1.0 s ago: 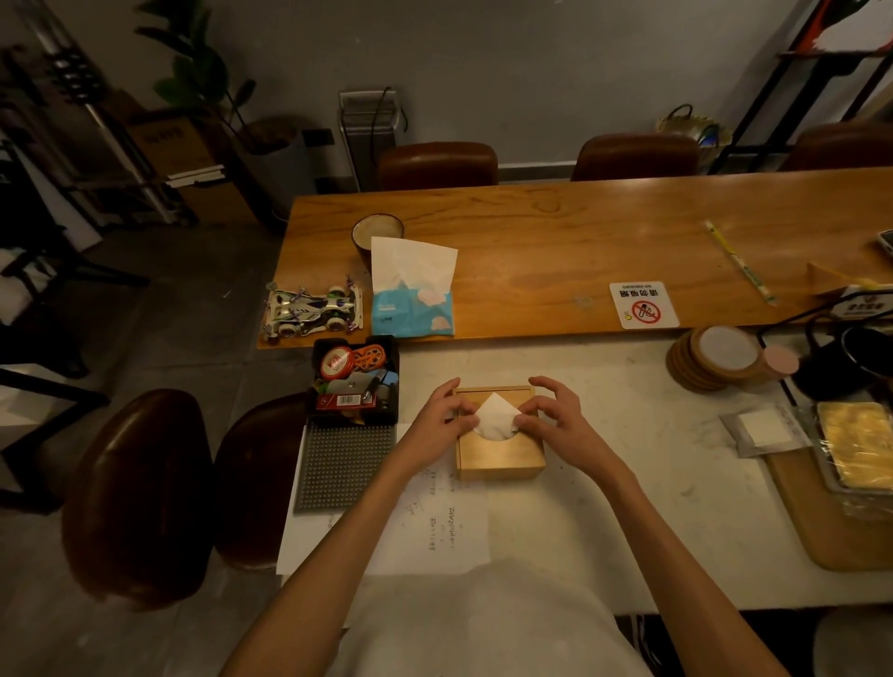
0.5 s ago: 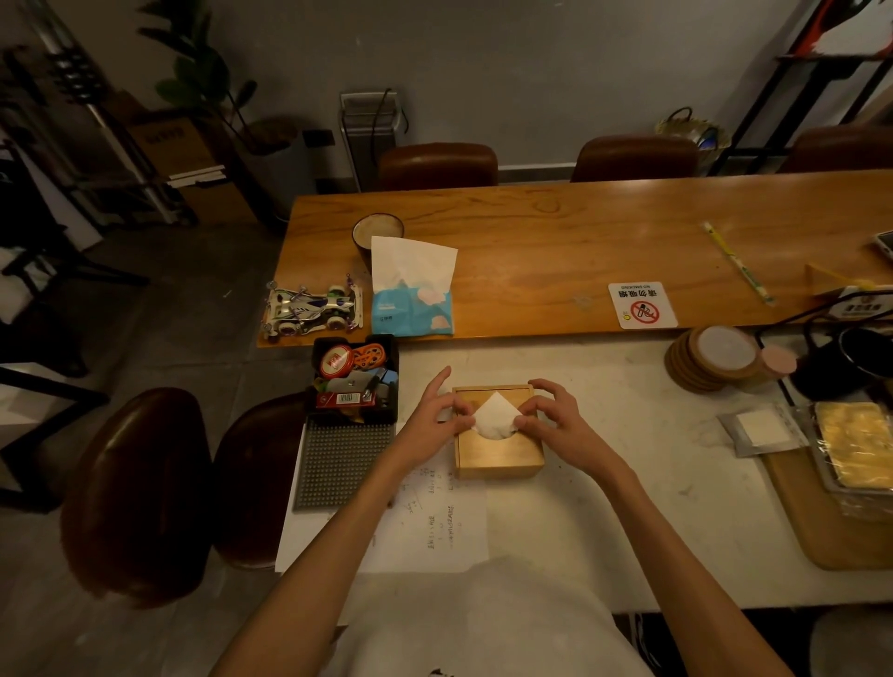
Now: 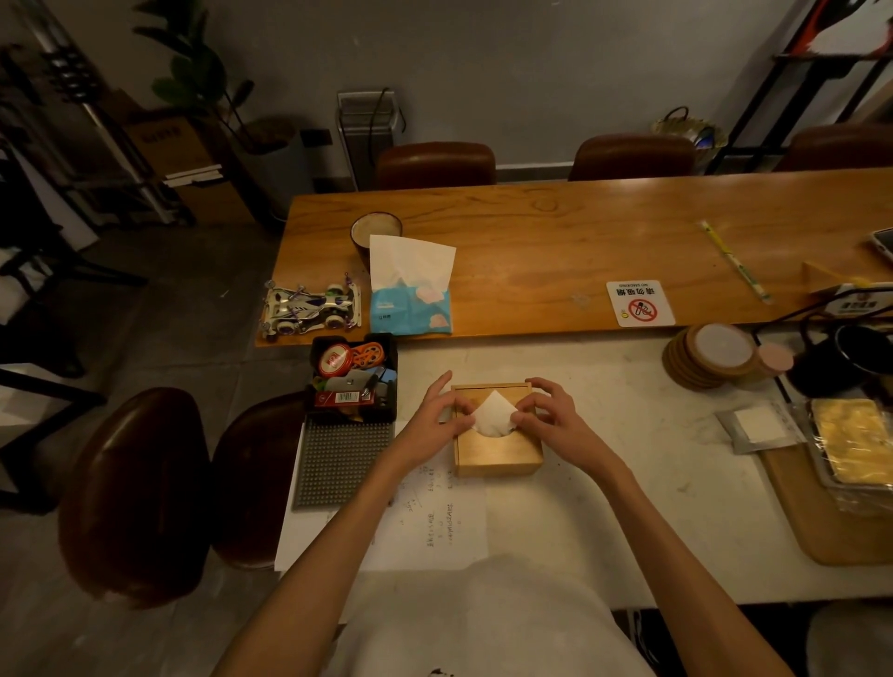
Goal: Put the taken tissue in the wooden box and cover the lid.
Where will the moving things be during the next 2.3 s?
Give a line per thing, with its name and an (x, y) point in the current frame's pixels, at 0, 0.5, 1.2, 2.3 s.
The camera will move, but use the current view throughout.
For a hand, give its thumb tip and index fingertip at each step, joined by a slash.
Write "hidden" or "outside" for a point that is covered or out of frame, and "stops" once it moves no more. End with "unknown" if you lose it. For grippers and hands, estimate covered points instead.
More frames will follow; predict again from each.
square wooden tissue box: (497, 430) (497, 430) (494, 403) (491, 364)
left hand: (474, 420)/(475, 415) (455, 401)/(444, 380) (494, 411)/(465, 380) (476, 384)/(450, 347)
right hand: (511, 418)/(511, 418) (555, 396)/(544, 386) (539, 386)/(513, 386) (507, 376)/(519, 350)

